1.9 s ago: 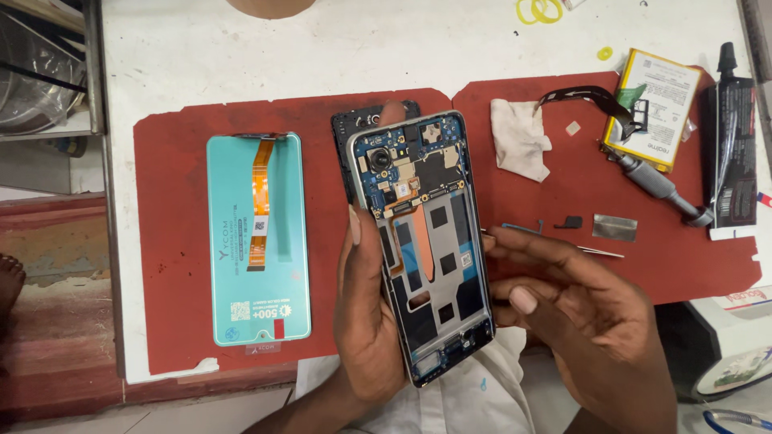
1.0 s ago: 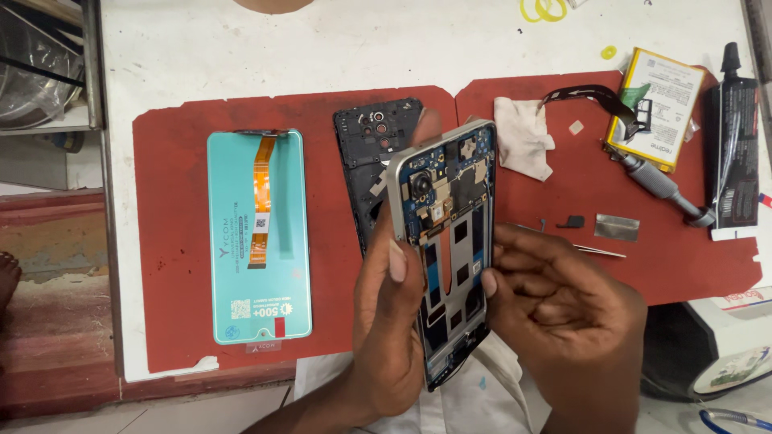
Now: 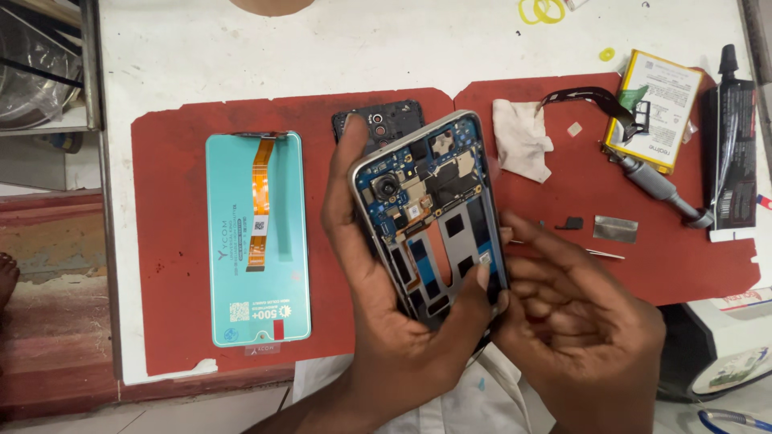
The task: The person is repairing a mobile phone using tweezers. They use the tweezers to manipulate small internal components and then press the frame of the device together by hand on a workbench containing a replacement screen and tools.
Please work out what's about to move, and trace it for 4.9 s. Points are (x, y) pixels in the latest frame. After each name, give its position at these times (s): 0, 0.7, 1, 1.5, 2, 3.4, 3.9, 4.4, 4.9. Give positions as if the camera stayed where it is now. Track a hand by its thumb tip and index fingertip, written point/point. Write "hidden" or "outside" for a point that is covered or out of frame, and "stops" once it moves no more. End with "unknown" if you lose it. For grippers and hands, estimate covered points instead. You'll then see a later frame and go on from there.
open phone frame with blue circuit boards: (434, 239) (432, 232) (443, 240) (538, 346) (552, 324) (560, 313) stops
left hand: (478, 264)/(354, 137) (484, 257)/(371, 132) (468, 262)/(296, 145) (488, 327)/(522, 267) (505, 291)/(507, 249) (539, 331)/(550, 278) (547, 355)/(555, 289) (540, 343)/(553, 293) (545, 327)/(555, 282)
right hand: (503, 295)/(527, 220) (505, 263)/(528, 205) (532, 265)/(547, 220) (570, 327)/(570, 268) (595, 321)/(626, 212) (588, 305)/(597, 284) (585, 314)/(597, 293) (574, 313)/(594, 301) (578, 315)/(592, 292)

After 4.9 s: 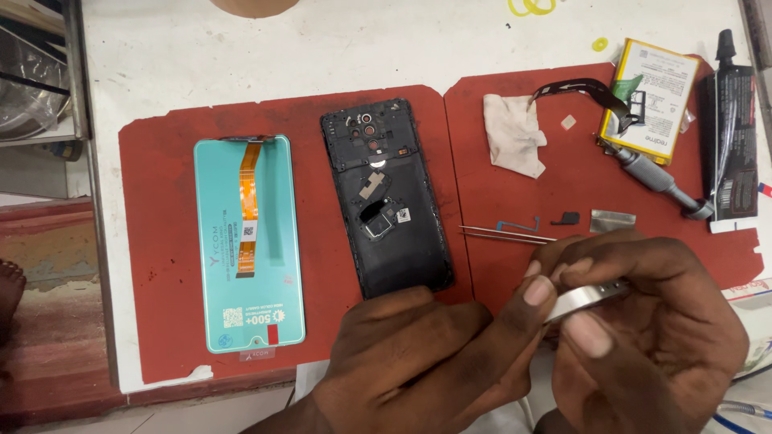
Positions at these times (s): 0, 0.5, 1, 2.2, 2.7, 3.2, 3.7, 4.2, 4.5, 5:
open phone frame with blue circuit boards: (558, 313) (546, 307) (532, 283) (558, 273) (554, 270) (517, 305) (512, 300) (513, 291) (519, 292) (519, 290)
left hand: (540, 326)/(546, 281) (522, 304)/(520, 267) (514, 269)/(516, 234) (542, 266)/(553, 221) (537, 257)/(541, 211) (499, 233)/(491, 180) (499, 236)/(491, 184) (500, 233)/(502, 170) (507, 232)/(520, 159) (521, 231)/(544, 168)
right hand: (576, 312)/(590, 289) (573, 300)/(579, 266) (549, 265)/(556, 235) (572, 252)/(579, 223) (565, 241)/(566, 217) (596, 235)/(618, 203) (605, 218)/(610, 216) (605, 227)/(600, 232) (590, 238)/(596, 234) (596, 245)/(590, 238)

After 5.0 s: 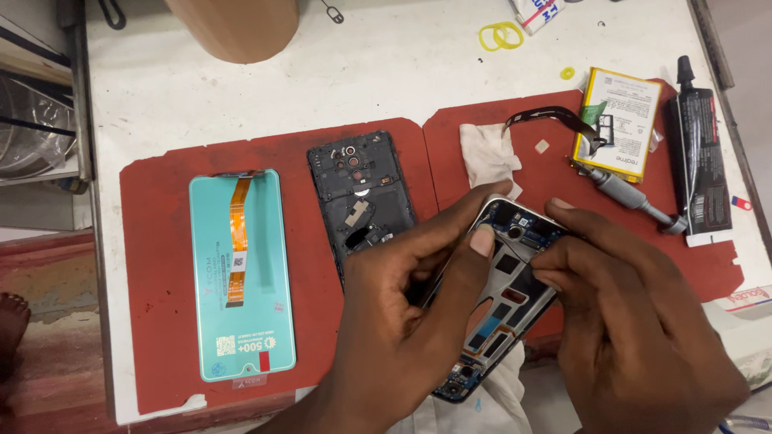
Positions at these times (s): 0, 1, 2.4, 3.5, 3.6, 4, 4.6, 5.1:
open phone frame with blue circuit boards: (492, 301) (500, 309) (562, 280) (546, 256) (546, 256) (546, 257) (548, 259) (570, 243)
left hand: (488, 245)/(508, 188) (489, 264)/(508, 218) (536, 259)/(586, 204) (514, 201)/(536, 146) (513, 202)/(534, 149) (521, 210)/(540, 153) (540, 230)/(518, 113) (565, 219)/(574, 140)
right hand: (562, 257)/(555, 251) (556, 276)/(581, 272) (606, 279)/(626, 280) (574, 205)/(616, 201) (572, 204)/(617, 199) (577, 210)/(616, 200) (586, 209)/(622, 200) (627, 209)/(673, 204)

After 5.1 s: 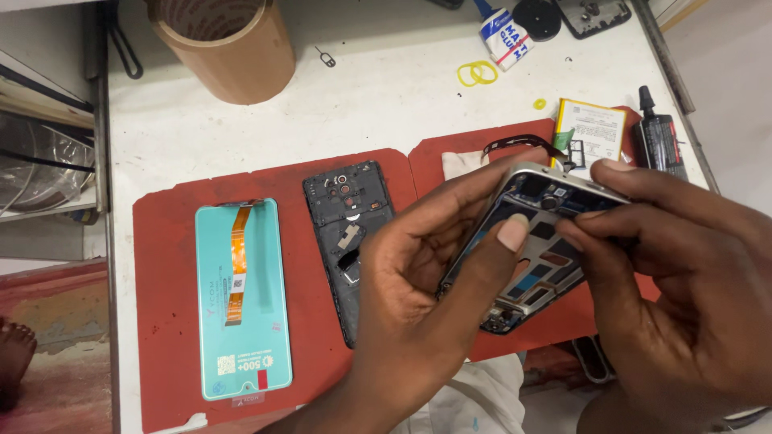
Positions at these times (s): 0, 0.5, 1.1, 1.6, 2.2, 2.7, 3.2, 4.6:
open phone frame with blue circuit boards: (531, 251) (533, 250) (533, 255) (537, 257) (540, 253) (526, 287) (503, 311) (504, 296)
left hand: (517, 227)/(526, 162) (518, 219)/(525, 171) (511, 234)/(520, 183) (517, 238)/(518, 184) (526, 235)/(527, 199) (515, 217)/(500, 158) (507, 237)/(503, 170) (510, 255)/(508, 232)
right hand: (582, 220)/(618, 214) (581, 226)/(617, 221) (574, 242)/(612, 222) (568, 251)/(603, 237) (571, 242)/(629, 217) (583, 208)/(624, 177) (558, 240)/(586, 197) (552, 234)/(583, 208)

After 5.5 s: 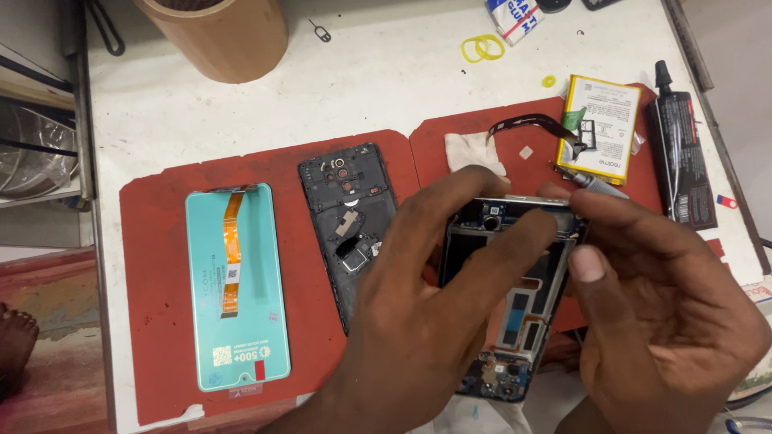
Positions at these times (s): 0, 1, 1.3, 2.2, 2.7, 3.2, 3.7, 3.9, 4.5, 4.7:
open phone frame with blue circuit boards: (509, 299) (514, 325) (486, 297) (563, 290) (551, 261) (546, 248) (542, 257) (541, 256) (537, 260) (535, 260)
left hand: (501, 279)/(541, 225) (513, 263)/(520, 230) (447, 231)/(441, 206) (479, 270)/(484, 208) (492, 268)/(487, 207) (491, 270)/(491, 215) (476, 264)/(483, 228) (473, 262)/(477, 228) (465, 263)/(470, 226) (462, 261)/(467, 227)
right hand: (588, 240)/(608, 199) (561, 264)/(566, 188) (537, 351)/(538, 251) (627, 277)/(627, 207) (577, 290)/(591, 270) (521, 261)/(526, 249) (510, 266)/(526, 248) (507, 265)/(523, 247) (492, 262)/(506, 246) (488, 255)/(502, 241)

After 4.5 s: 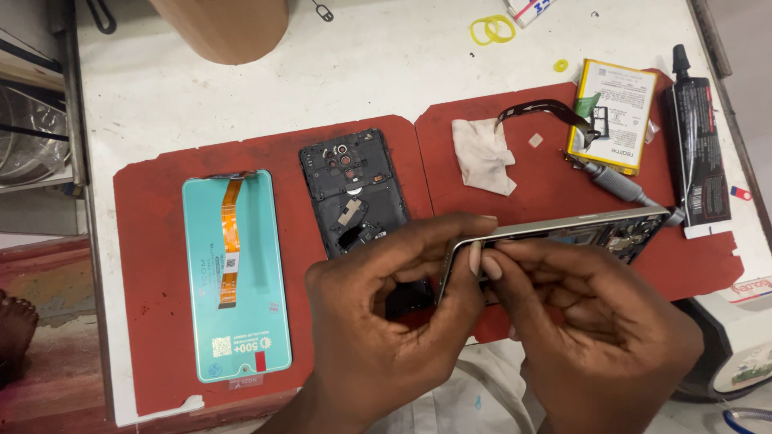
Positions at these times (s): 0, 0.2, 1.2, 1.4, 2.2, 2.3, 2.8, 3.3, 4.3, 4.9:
left hand: (474, 257)/(479, 218) (470, 254)/(476, 219) (466, 255)/(470, 218) (466, 253)/(470, 220) (453, 249)/(463, 209) (453, 251)/(464, 210) (453, 248)/(460, 212) (454, 247)/(458, 209) (457, 252)/(467, 220) (452, 248)/(462, 217)
right hand: (500, 254)/(516, 238) (497, 247)/(512, 232) (480, 257)/(501, 234) (481, 263)/(500, 237) (475, 257)/(494, 232) (475, 258)/(494, 231) (474, 258)/(494, 234) (474, 259)/(492, 234) (469, 271)/(482, 248) (457, 294)/(469, 264)

